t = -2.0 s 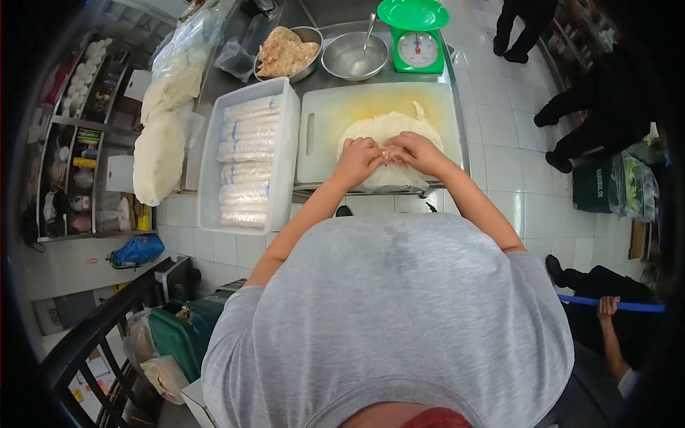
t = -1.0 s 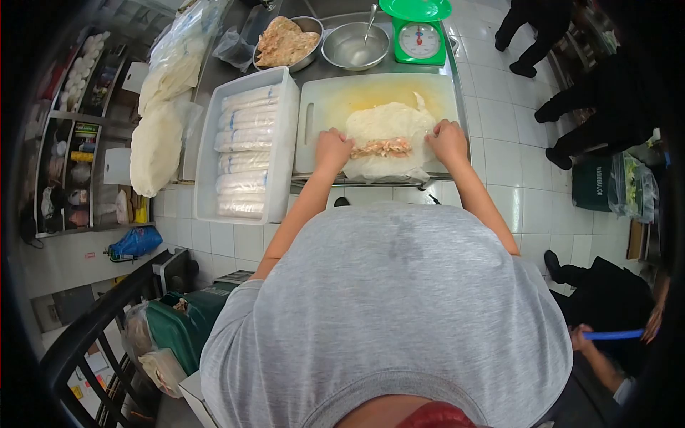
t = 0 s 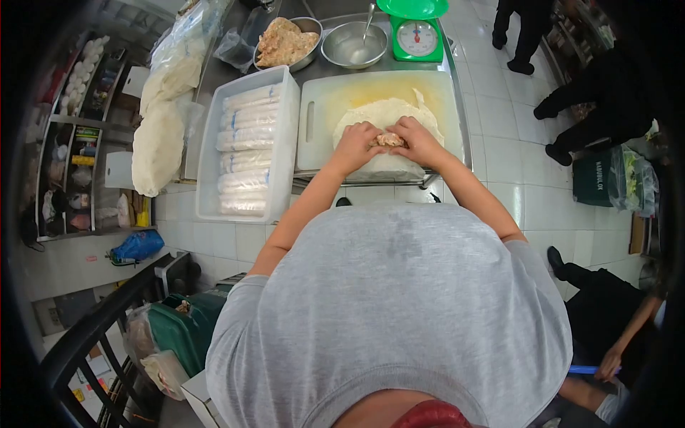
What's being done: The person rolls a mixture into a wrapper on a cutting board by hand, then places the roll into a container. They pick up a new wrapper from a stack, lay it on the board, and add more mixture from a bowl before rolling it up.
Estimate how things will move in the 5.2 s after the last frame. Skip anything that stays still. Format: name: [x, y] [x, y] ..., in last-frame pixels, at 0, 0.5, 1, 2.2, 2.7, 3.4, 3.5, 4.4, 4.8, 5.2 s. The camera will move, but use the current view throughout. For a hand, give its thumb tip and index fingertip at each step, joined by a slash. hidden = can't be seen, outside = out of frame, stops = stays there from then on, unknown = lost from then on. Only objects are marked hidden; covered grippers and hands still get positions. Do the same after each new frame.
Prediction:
portion of pink minced filling: [387, 140] [393, 139] [396, 142] [397, 144] [401, 143] [395, 142] [395, 140] [385, 142] stops
left hand: [382, 149]/[382, 134] [385, 146]/[386, 138] [396, 148]/[396, 139] [418, 150]/[416, 136] [420, 146]/[416, 137] [427, 147]/[423, 135] [429, 143]/[423, 134] [358, 153]/[352, 142] [351, 150]/[348, 143] [367, 152]/[363, 141]
right hand: [393, 150]/[391, 134] [399, 145]/[397, 135] [404, 148]/[402, 138] [424, 143]/[423, 135] [426, 144]/[427, 138] [434, 142]/[432, 136] [441, 138]/[440, 135] [415, 148]/[412, 134] [415, 143]/[414, 133] [399, 146]/[401, 141]

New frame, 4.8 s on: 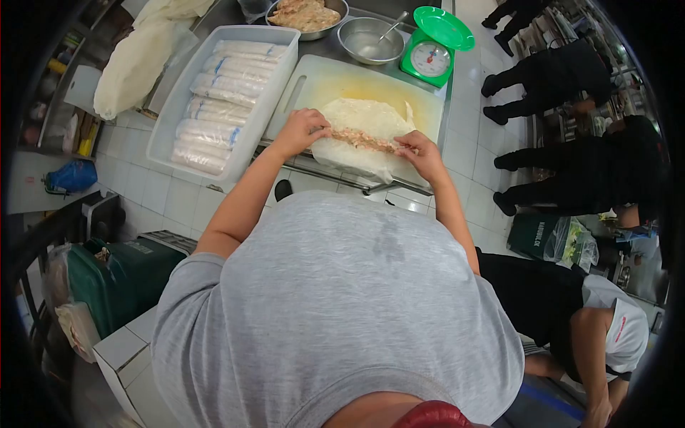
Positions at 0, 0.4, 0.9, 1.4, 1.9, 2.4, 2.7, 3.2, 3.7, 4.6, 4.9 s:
left hand: [329, 136]/[328, 129] [345, 143]/[344, 132] [360, 149]/[361, 139] [349, 144]/[351, 133] [353, 145]/[354, 122] [325, 138]/[326, 127] [324, 138]/[326, 126] [314, 137]/[317, 126] [359, 146]/[361, 136] [369, 147]/[368, 140] [367, 143]/[372, 126]
right hand: [394, 151]/[395, 141] [377, 148]/[380, 145] [371, 148]/[373, 140] [369, 145]/[366, 137] [364, 147]/[367, 141] [345, 140]/[347, 138] [338, 136]/[340, 133] [325, 135]/[324, 125] [381, 150]/[383, 145] [376, 146]/[378, 143] [369, 147]/[372, 140]

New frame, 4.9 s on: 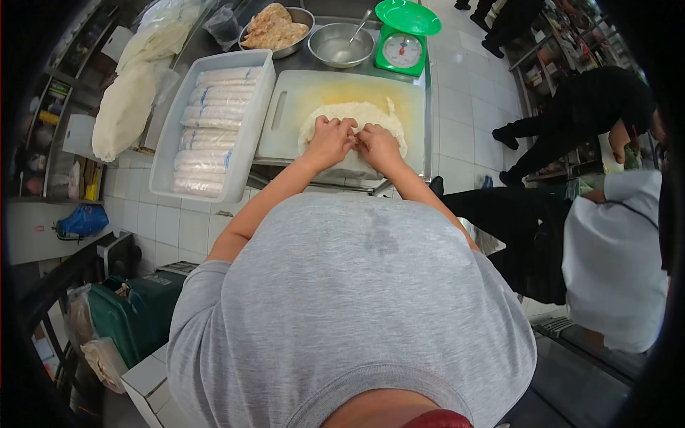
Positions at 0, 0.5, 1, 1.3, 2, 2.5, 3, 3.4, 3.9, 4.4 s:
pale thin wrapper sheet (roll): [353, 138] [353, 138] [353, 138] [353, 138] [352, 142] [360, 129] [359, 121] [357, 118] [355, 126] [357, 128]
left hand: [353, 144]/[355, 126] [354, 147]/[354, 138] [318, 183]/[315, 158] [325, 180]/[334, 161] [335, 181]/[343, 176] [354, 126]/[352, 125] [359, 97]/[349, 99] [350, 92]/[342, 84] [355, 148]/[352, 133] [337, 148]/[332, 134]
right hand: [357, 148]/[358, 140] [382, 150]/[379, 134] [391, 153]/[391, 139] [398, 156]/[403, 134] [377, 182]/[364, 167] [392, 155]/[391, 144] [366, 150]/[368, 134] [360, 140]/[361, 125] [365, 145]/[367, 135] [380, 150]/[383, 137]

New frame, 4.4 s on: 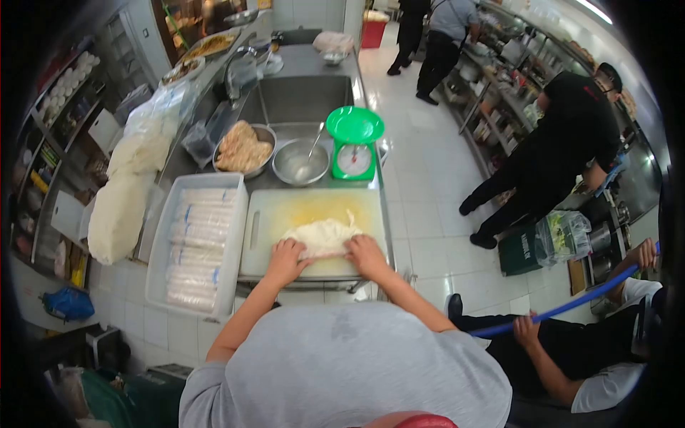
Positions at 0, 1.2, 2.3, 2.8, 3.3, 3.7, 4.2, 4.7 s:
left hand: [310, 262]/[304, 250] [310, 265]/[307, 250] [296, 265]/[289, 257] [313, 270]/[307, 257] [330, 244]/[325, 232] [350, 231]/[355, 225] [347, 227]/[348, 223] [344, 225]/[344, 218]
right hand: [347, 258]/[348, 246] [327, 261]/[328, 250] [352, 258]/[352, 247] [340, 264]/[340, 251] [354, 251]/[357, 240] [355, 253]/[357, 245] [353, 251]/[356, 235] [350, 251]/[354, 236]

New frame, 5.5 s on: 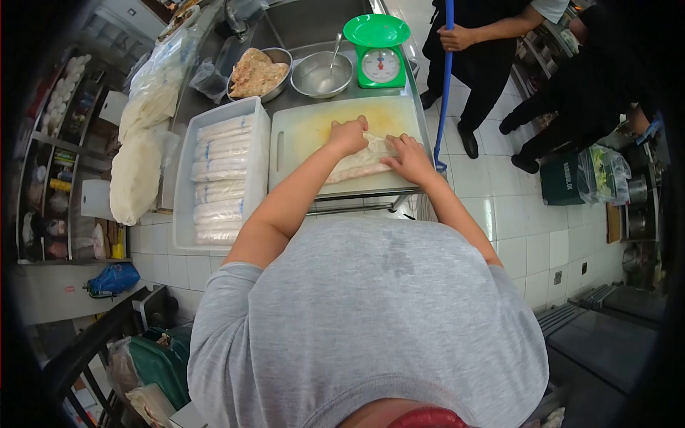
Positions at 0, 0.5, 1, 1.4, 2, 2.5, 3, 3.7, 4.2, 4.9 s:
pale thin wrapper sheet (roll): [359, 162] [360, 159] [346, 159] [344, 159] [353, 160] [350, 160] [350, 157] [351, 153] stops
left hand: [360, 143]/[364, 129] [353, 140]/[362, 134] [345, 187]/[339, 167] [334, 187]/[328, 175] [356, 184]/[353, 172] [326, 187]/[320, 177] [322, 171]/[318, 169] [350, 179]/[345, 165] [346, 166]/[344, 155] [348, 158]/[345, 147]
right hand: [383, 160]/[388, 141] [383, 151]/[385, 141] [363, 158]/[361, 149] [363, 170]/[364, 157] [361, 181]/[358, 169] [386, 174]/[384, 162] [385, 160]/[385, 156] [370, 168]/[369, 157] [370, 160]/[368, 149] [358, 151]/[356, 145]

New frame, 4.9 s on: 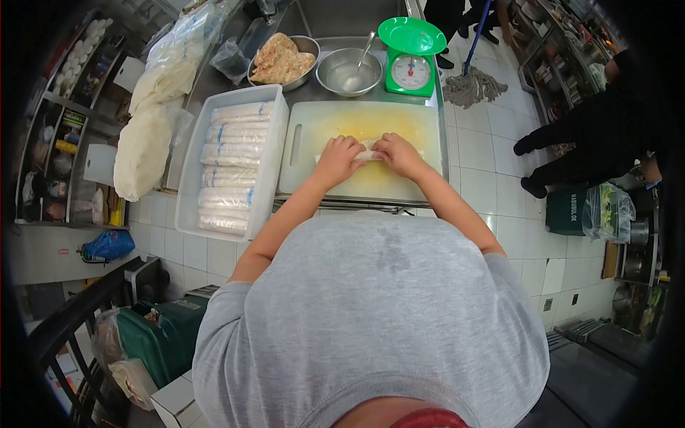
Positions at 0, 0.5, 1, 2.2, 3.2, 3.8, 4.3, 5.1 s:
pale thin wrapper sheet (roll): [368, 154] [365, 148] [365, 143] [365, 134] [336, 144] [323, 149] stops
left hand: [366, 163]/[364, 151] [360, 158]/[357, 146] [359, 148]/[356, 135] [325, 167]/[314, 152] [314, 127]/[324, 123] [291, 129]/[312, 127] [290, 129]/[313, 127] [283, 133]/[305, 131]
right hand: [376, 157]/[375, 151] [374, 156]/[373, 144] [371, 151]/[368, 139] [360, 139]/[357, 128] [322, 134]/[322, 110] [333, 85]/[335, 74] [316, 158]/[308, 129] [316, 142]/[308, 118]

